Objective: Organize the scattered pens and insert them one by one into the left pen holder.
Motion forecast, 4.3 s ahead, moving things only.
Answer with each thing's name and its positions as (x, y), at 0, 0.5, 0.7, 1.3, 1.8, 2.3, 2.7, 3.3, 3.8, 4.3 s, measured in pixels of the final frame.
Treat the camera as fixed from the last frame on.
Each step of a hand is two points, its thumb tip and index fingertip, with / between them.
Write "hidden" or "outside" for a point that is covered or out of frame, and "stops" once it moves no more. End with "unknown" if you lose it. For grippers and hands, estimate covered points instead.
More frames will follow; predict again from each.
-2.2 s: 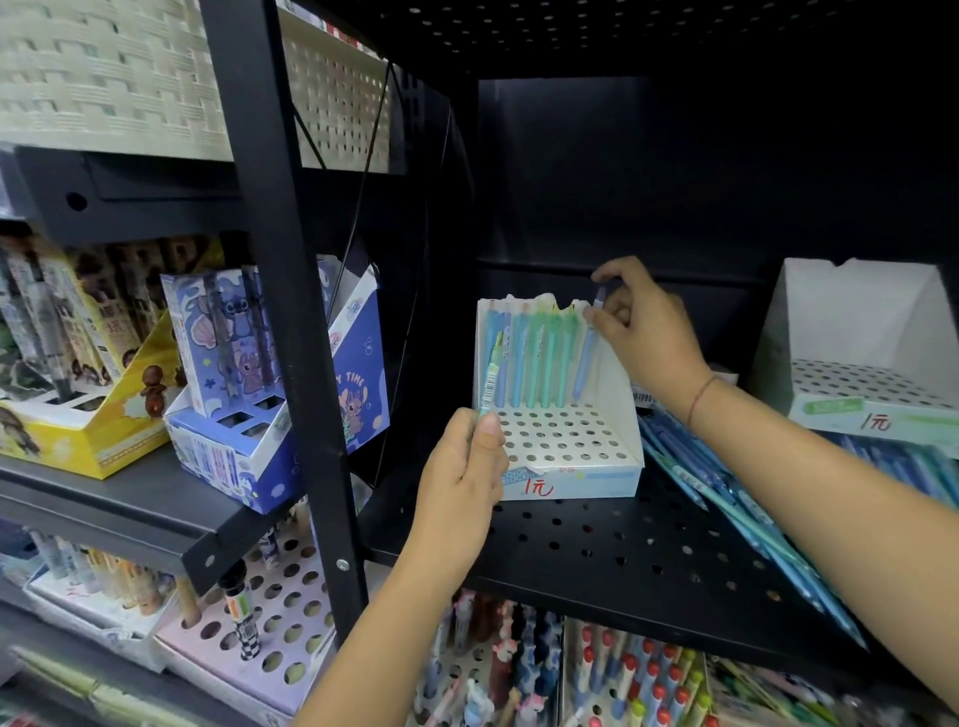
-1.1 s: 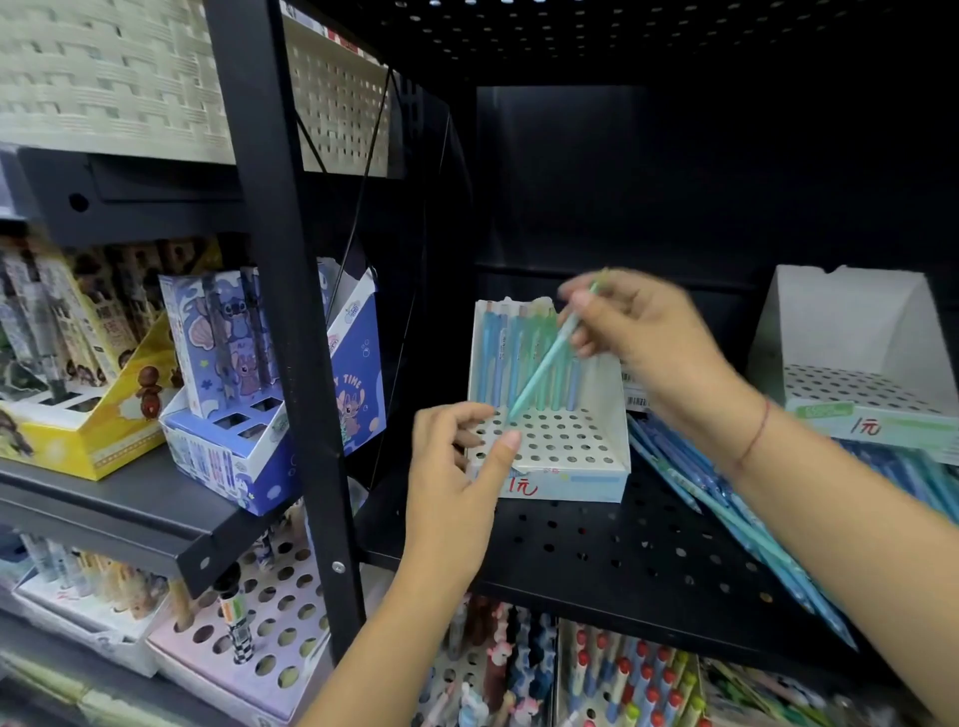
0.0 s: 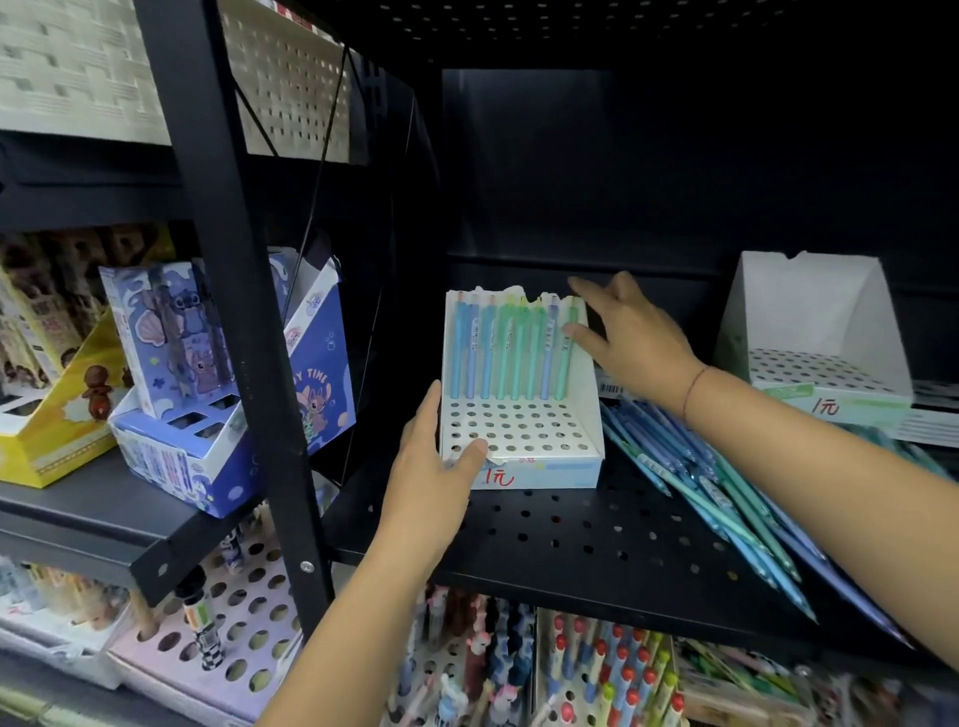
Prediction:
green pen: hidden hidden hidden hidden hidden hidden hidden (671, 337) (538, 359) (513, 277)
blue pen: hidden hidden hidden hidden hidden hidden hidden (661, 337) (526, 340) (401, 332)
blue pen: hidden hidden hidden hidden hidden hidden hidden (651, 347) (515, 346) (386, 338)
lavender pen: hidden hidden hidden hidden hidden hidden hidden (647, 413) (493, 431) (382, 372)
left hand: (478, 436)/(437, 373) (480, 434)/(436, 372) (481, 432)/(437, 371) (480, 432)/(438, 371) (482, 433)/(437, 372) (480, 435)/(440, 374) (481, 435)/(441, 373) (495, 407)/(461, 355) (516, 399)/(537, 422) (408, 378)/(433, 382)
right hand: (566, 324)/(572, 279) (676, 502)/(717, 499) (686, 500)/(727, 502) (635, 435)/(679, 430) (619, 436)/(664, 424) (622, 436)/(660, 416) (621, 428)/(648, 405) (617, 353)/(638, 380) (482, 370)/(537, 393) (479, 297)/(484, 291)

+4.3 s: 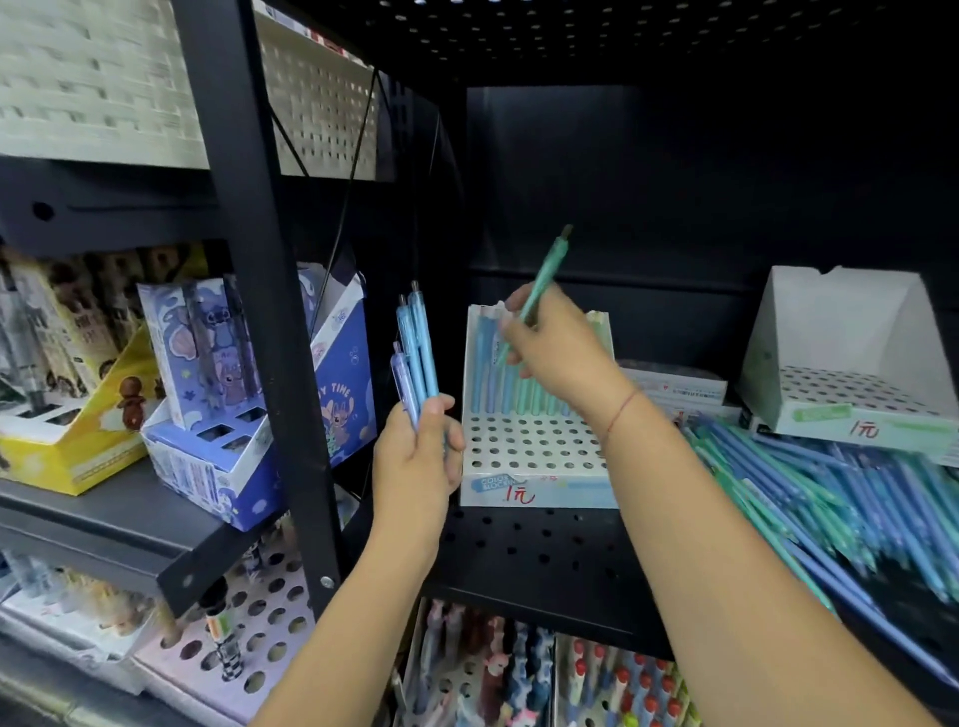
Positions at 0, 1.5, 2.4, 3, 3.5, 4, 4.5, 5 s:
green pen: (536, 292) (479, 365) stops
blue pen: (424, 348) (480, 350) (496, 368) stops
blue pen: (409, 354) (430, 368) (450, 367) (536, 351) (512, 369) stops
lavender pen: (405, 387) (410, 400) (428, 402) (413, 393) (438, 387) (464, 384) (538, 367) (530, 372)
left hand: (430, 394)/(455, 397) (431, 408)/(454, 406) (447, 411)/(469, 401) (424, 410)/(449, 422) (438, 415)/(463, 414) (450, 410)/(460, 405) (488, 446)/(464, 393) (487, 450)/(461, 392)
right hand: (501, 313)/(506, 306) (479, 326)/(471, 337) (492, 353)/(501, 366) (538, 315)/(538, 325) (506, 341)/(518, 355) (463, 349)/(452, 362) (543, 317)/(539, 332) (527, 340)/(539, 352)

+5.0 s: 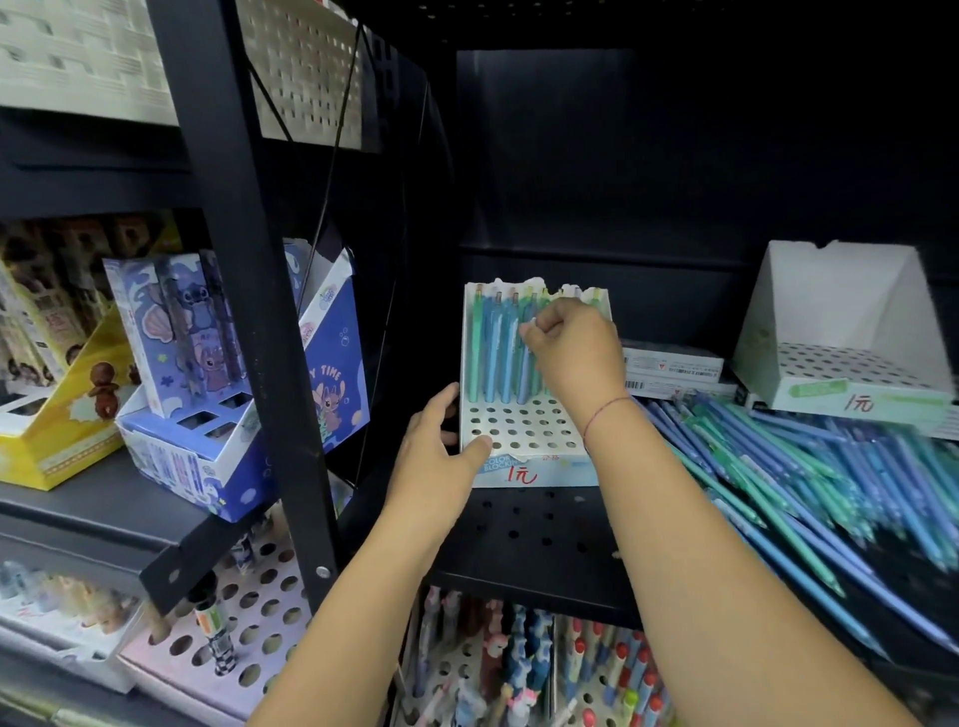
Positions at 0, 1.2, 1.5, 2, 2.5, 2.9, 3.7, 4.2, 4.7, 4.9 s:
light blue pen: hidden hidden hidden hidden (766, 535) (731, 452) (576, 317) (547, 350) stops
light blue pen: hidden hidden hidden hidden (751, 538) (725, 461) (486, 353) (510, 357) (522, 361) (567, 328)
light blue pen: hidden hidden hidden hidden (722, 523) (684, 431) (455, 339) (490, 349) (501, 356) (491, 353)
left hand: (486, 433)/(457, 374) (486, 431)/(459, 373) (485, 430)/(459, 372) (484, 430)/(458, 372) (483, 431)/(459, 379) (524, 400)/(511, 355) (485, 400)/(516, 411) (500, 415)/(532, 424) (508, 418)/(538, 422) (500, 415)/(530, 418)
right hand: (524, 319)/(537, 332) (667, 478)/(750, 507) (661, 512)/(747, 510) (683, 516)/(739, 508) (696, 519)/(750, 509) (669, 433)/(738, 447) (564, 297)/(598, 216) (544, 332)/(543, 277) (509, 363)/(500, 355) (572, 303)/(565, 298)

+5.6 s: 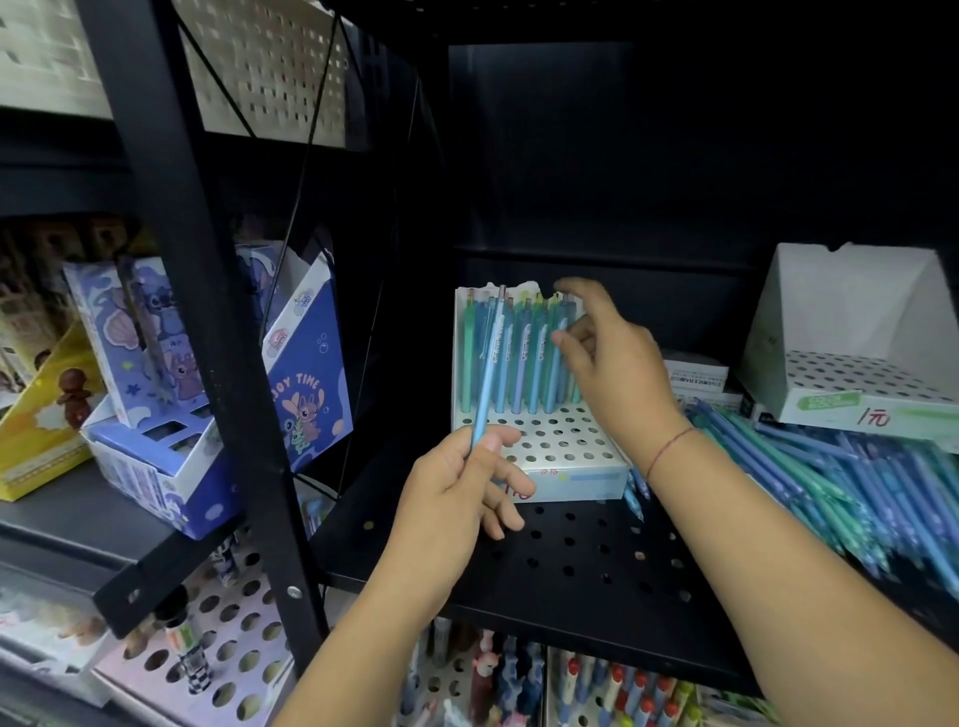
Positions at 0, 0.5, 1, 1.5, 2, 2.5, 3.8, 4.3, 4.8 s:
light blue pen: (490, 367) (504, 372) (612, 326) (578, 349) (572, 357) stops
left hand: (494, 433)/(524, 434) (500, 438)/(533, 437) (476, 432)/(450, 399) (493, 442)/(458, 379) stops
right hand: (556, 328)/(554, 278) (538, 313)/(523, 295) (626, 290)/(652, 239) (580, 319)/(584, 265) (597, 293)/(601, 289) (782, 544)/(837, 535) (843, 560)/(904, 602) (721, 508)/(822, 518) (743, 529)/(812, 518)

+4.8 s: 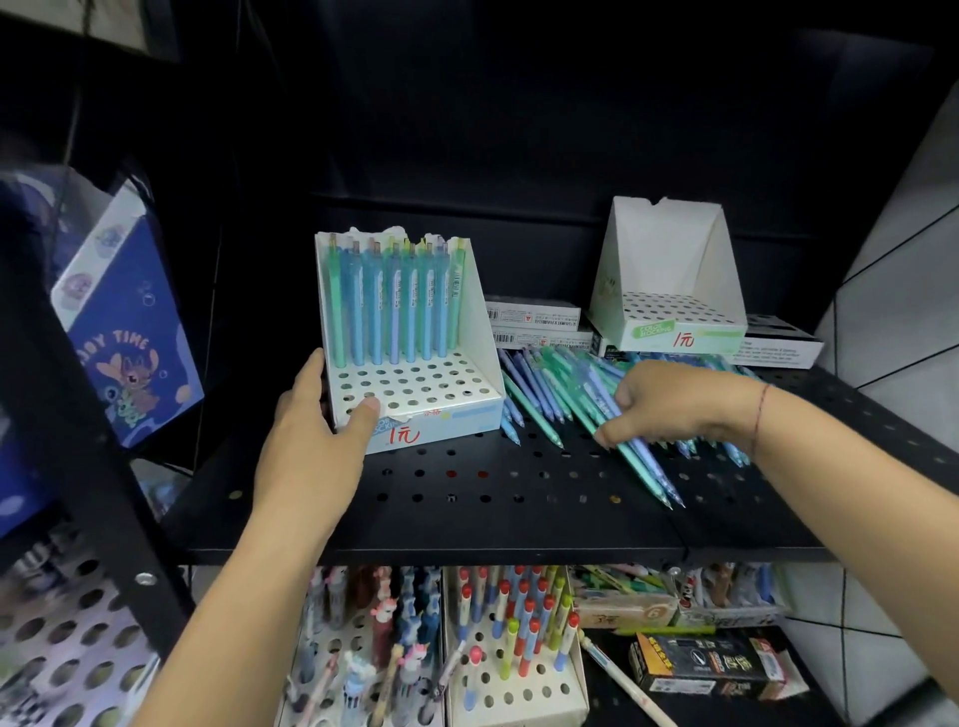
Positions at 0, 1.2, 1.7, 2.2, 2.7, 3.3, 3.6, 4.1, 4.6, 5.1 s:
purple-blue pen: (641, 442) (480, 229) (474, 282) (467, 297) (465, 298) (461, 299) (461, 299) (461, 299) hidden hidden
periwinkle pen: (629, 435) (367, 310) (380, 319) (378, 320) (408, 325) (481, 294) (480, 294) (469, 312) (441, 311) (441, 311)
mint green pen: (619, 442) (354, 302) (365, 319) (366, 320) (394, 322) (385, 319) (385, 320) (386, 318) (407, 318) (460, 289)
left hand: (369, 389)/(320, 334) (375, 365)/(406, 381) (382, 376)/(410, 393) (382, 377)/(410, 395) (402, 377)/(430, 385) (391, 378)/(422, 381) (392, 377)/(421, 381) (392, 377)/(421, 381) (404, 376)/(422, 372) (350, 379)/(315, 347)
right hand: (594, 440)/(642, 420) (454, 242)/(508, 127) (466, 253)/(474, 194) (461, 256)/(463, 205) (411, 281)/(391, 272) (479, 242)/(484, 213) (482, 244)/(490, 210) (468, 259)/(465, 247) (419, 264)/(406, 243) (464, 250)/(469, 210)

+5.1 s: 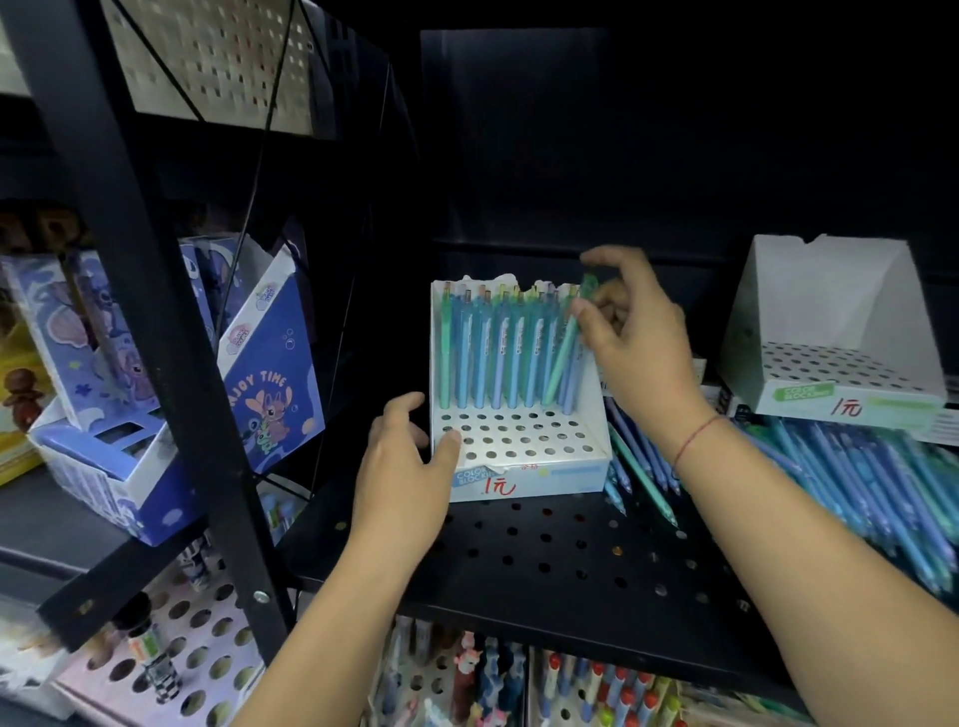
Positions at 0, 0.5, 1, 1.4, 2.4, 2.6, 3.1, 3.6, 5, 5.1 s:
white perforated pen holder box: (517, 403) (514, 404) (479, 409) (477, 412) (480, 412) (479, 411) (484, 410) (497, 407) (510, 399) (510, 399)
mint green pen: (568, 342) (559, 359) (542, 362) stops
bunch of blue pens: hidden hidden (602, 452) (602, 452) (633, 466) (634, 470) (624, 370) (624, 390) (422, 359) (421, 360)
blue pen: hidden hidden hidden hidden hidden hidden (637, 338) (649, 391) (545, 335) (542, 341)
left hand: (451, 423)/(422, 388) (434, 426)/(427, 396) (382, 436)/(386, 404) (390, 437)/(387, 414) (394, 438)/(394, 414) (393, 439)/(390, 414) (405, 435)/(397, 413) (444, 432)/(412, 406) (442, 407)/(473, 412) (442, 409)/(472, 412)
right hand: (574, 300)/(583, 259) (566, 308)/(560, 280) (589, 368)/(605, 387) (611, 436)/(637, 434) (571, 456)/(607, 431) (576, 455)/(617, 448) (584, 340)/(612, 358) (592, 390)/(594, 382) (535, 298)/(549, 238) (532, 306)/(540, 252)

